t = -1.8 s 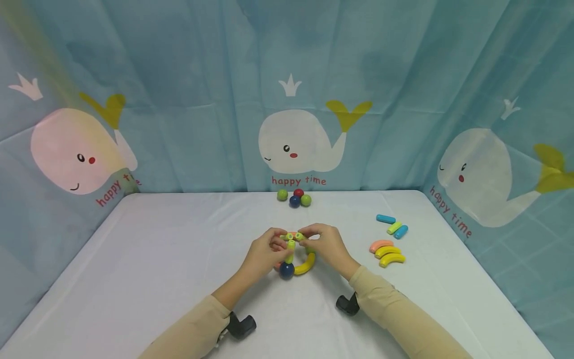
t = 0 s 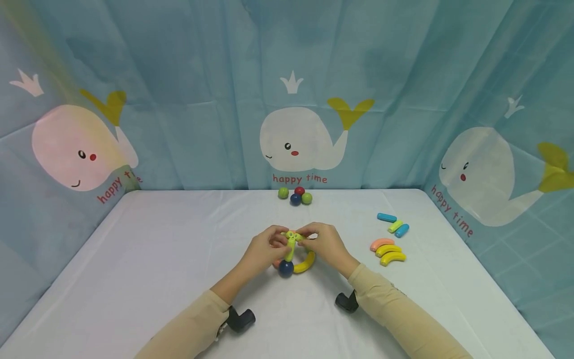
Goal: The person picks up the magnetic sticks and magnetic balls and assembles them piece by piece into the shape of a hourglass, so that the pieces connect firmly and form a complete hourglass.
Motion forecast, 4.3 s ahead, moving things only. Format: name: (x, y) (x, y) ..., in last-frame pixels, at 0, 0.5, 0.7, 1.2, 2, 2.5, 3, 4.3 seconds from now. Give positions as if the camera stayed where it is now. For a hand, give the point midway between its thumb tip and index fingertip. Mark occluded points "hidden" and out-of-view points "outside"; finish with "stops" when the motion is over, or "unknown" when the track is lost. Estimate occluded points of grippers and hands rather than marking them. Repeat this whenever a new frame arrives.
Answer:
green magnetic ball: (307, 198) (307, 198) (307, 198) (307, 198) (307, 198) (306, 200) (306, 200) (291, 228)
left hand: (284, 240) (276, 234) (267, 234) (264, 245) stops
right hand: (291, 240) (296, 239) (306, 244) (300, 245) (306, 199) (303, 200) (302, 200) (284, 227)

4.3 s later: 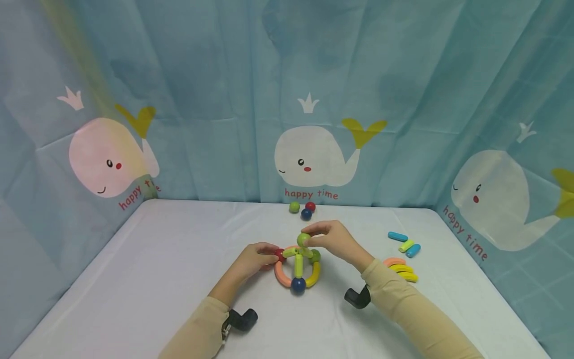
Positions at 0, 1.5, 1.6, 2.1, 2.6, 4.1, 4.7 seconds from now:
right hand: (296, 239) (290, 247) (292, 245) (325, 239) (354, 239) (410, 241) (421, 249)

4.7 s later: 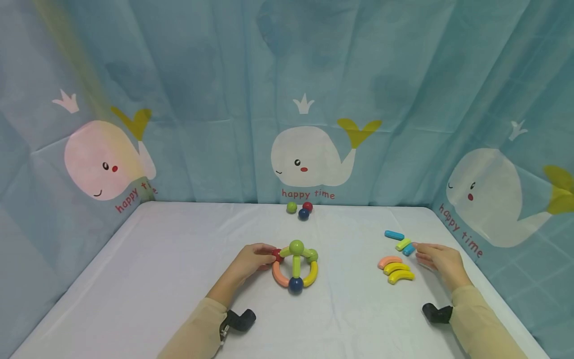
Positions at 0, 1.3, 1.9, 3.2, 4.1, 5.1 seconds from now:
short blue magnetic stick: (410, 249) (409, 251) (411, 244) (314, 231) (308, 234) (306, 235)
right hand: (417, 247) (416, 249) (411, 243) (309, 230) (302, 233) (300, 235)

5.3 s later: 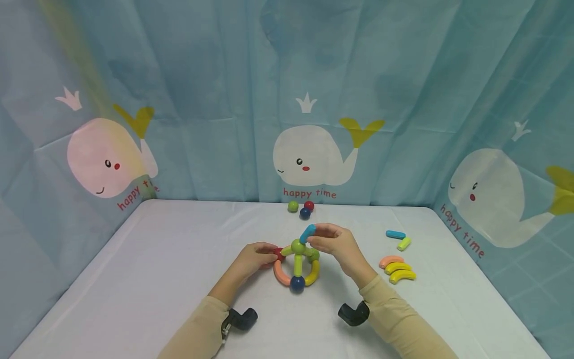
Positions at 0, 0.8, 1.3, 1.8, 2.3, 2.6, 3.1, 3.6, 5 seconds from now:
short lime green magnetic stick: (404, 243) (404, 243) (404, 243) (404, 243) (404, 243) (404, 243) (403, 246) (405, 248) (359, 232)
right hand: (305, 234) (363, 223) (395, 222) (404, 228) (414, 239) (412, 239) (407, 242) (408, 243) (356, 227)

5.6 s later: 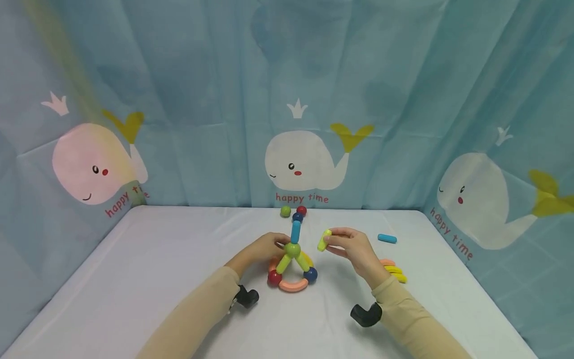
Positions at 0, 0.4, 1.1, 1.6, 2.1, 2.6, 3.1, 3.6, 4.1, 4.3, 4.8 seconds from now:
short lime green magnetic stick: (325, 239) (313, 238) (307, 239) stops
green magnetic ball: (285, 211) (285, 211) (285, 211) (285, 211) (285, 211) (285, 211) (285, 211) (285, 211) (286, 212) (286, 216) (271, 232)
left hand: (286, 250) (281, 254) (273, 263) (273, 265) (273, 268) (263, 226) (271, 209) (279, 207) (283, 211) (283, 217) (268, 234)
right hand: (321, 235) (309, 234) (305, 234) (303, 234) (299, 240) (313, 247) (310, 255) (308, 258) (308, 258) (307, 258) (307, 245)

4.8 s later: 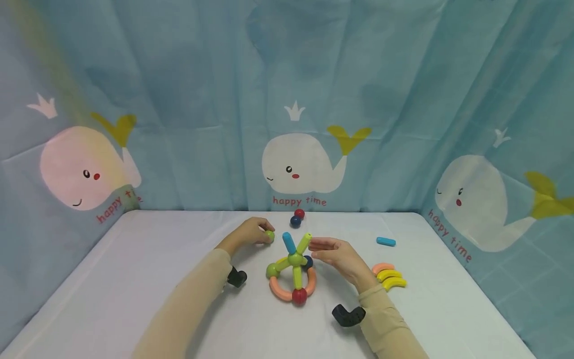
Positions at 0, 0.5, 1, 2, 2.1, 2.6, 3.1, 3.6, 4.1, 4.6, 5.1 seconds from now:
green magnetic ball: (269, 236) (262, 237) (270, 224) (282, 228) stops
left hand: (266, 238) (257, 237) (265, 224) (277, 228) (277, 228) (276, 236) (285, 246) stops
right hand: (306, 249) (300, 243) (296, 245) (287, 247) (287, 247) (287, 247) (296, 241) (310, 224) (298, 216) (293, 218) (288, 217)

